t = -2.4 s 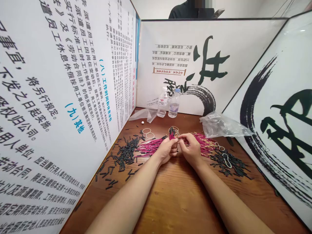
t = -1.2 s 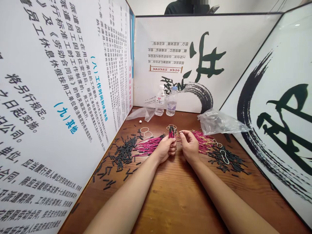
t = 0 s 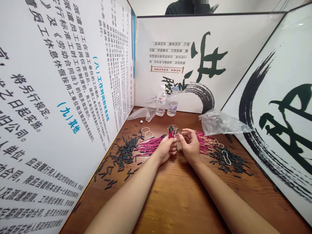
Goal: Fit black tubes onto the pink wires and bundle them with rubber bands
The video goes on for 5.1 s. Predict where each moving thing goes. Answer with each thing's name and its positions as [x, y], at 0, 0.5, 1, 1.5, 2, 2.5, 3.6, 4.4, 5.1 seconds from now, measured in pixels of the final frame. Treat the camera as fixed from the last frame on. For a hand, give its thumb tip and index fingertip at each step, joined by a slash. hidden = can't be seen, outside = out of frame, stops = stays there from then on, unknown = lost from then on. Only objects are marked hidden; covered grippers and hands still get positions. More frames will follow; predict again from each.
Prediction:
right hand: [179, 135]/[182, 132] [176, 137]/[179, 132] [176, 136]/[179, 133] [176, 136]/[178, 132] [176, 136]/[178, 132] [178, 135]/[179, 132] [174, 138]/[176, 138] stops

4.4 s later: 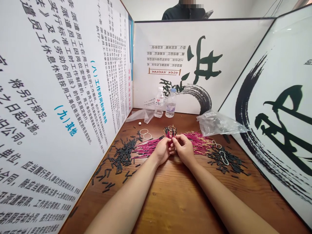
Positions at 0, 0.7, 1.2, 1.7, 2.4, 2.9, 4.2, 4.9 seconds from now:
right hand: [172, 138]/[173, 140] [173, 137]/[175, 140] [174, 137]/[175, 139] [173, 138]/[175, 139] [177, 137]/[178, 139] [172, 139]/[171, 137] [174, 138]/[175, 134] [179, 135]/[180, 134]

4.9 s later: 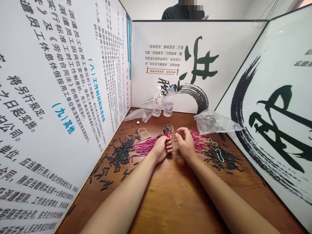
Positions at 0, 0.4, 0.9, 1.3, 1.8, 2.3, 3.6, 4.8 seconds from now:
right hand: [176, 134]/[177, 132] [208, 156]/[206, 157] [205, 155]/[206, 156] [177, 132]/[177, 132] [173, 137]/[172, 132] [177, 135]/[178, 135] [185, 132]/[181, 132] [177, 134]/[180, 129]

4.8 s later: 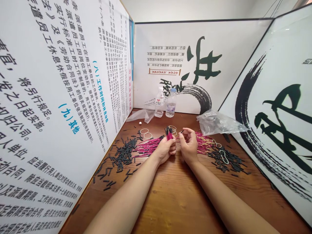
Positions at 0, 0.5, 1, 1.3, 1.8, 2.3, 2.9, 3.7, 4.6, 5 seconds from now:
right hand: [180, 134]/[183, 130] [178, 135]/[181, 131] [178, 135]/[181, 131] [175, 136]/[176, 137] [180, 133]/[180, 135] [181, 132]/[183, 132] [185, 133]/[182, 131] [182, 133]/[184, 128] [179, 134]/[183, 132] [178, 135]/[182, 132]

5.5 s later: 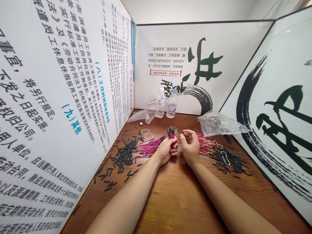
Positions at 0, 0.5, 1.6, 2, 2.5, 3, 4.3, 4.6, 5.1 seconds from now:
bundle of pink wires with black tubes: [172, 136] [172, 136] [171, 136] [171, 136] [172, 136] [165, 134] stops
left hand: [178, 138]/[175, 141] [179, 139]/[176, 140] [177, 138]/[175, 139] [174, 143]/[172, 143] [177, 140]/[176, 141] [168, 133]/[168, 133] stops
right hand: [181, 135]/[184, 132] [179, 135]/[181, 132] [178, 136]/[181, 132] [175, 138]/[175, 139] [176, 137]/[176, 138] [172, 141]/[174, 149] [171, 145]/[174, 152] [169, 144]/[167, 147] [169, 143]/[172, 150]

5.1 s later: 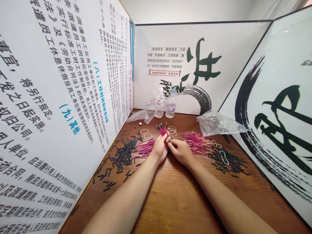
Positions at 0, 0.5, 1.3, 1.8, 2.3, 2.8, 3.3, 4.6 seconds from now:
bundle of pink wires with black tubes: [163, 132] [171, 134] [172, 136] [173, 136] [173, 136] [172, 135] [162, 133] [169, 136]
left hand: [168, 132]/[169, 135] [174, 136]/[172, 141] [176, 139]/[175, 143] [176, 140]/[176, 145] [175, 139]/[176, 144] [174, 136]/[174, 142] [163, 131]/[164, 133] [178, 138]/[174, 138]
right hand: [168, 143]/[171, 150] [174, 137]/[173, 136] [174, 137]/[174, 138] [175, 136]/[176, 140] [175, 136]/[175, 140] [178, 135]/[174, 134] [168, 147]/[170, 149] [177, 138]/[176, 136]

